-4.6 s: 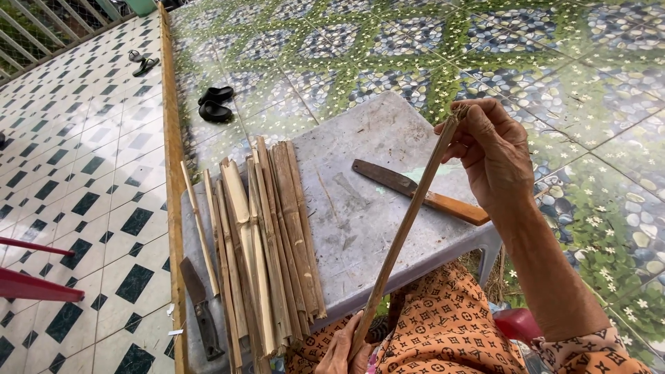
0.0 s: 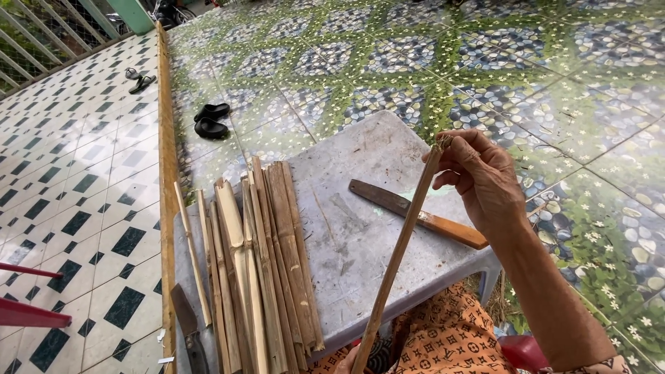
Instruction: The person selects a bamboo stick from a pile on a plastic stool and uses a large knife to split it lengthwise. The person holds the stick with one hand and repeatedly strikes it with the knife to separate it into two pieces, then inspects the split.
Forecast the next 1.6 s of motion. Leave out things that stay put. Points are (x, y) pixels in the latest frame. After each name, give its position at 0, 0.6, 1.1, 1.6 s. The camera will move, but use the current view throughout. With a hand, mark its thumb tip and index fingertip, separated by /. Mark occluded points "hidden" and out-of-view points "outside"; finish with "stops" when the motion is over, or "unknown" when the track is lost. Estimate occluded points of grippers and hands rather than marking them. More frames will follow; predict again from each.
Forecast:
long brown bamboo stick: (397, 258) (398, 257) (402, 268) (429, 280)
right hand: (458, 139)/(441, 136) (462, 137)/(445, 133) (429, 189)/(418, 159) (493, 302)/(490, 296)

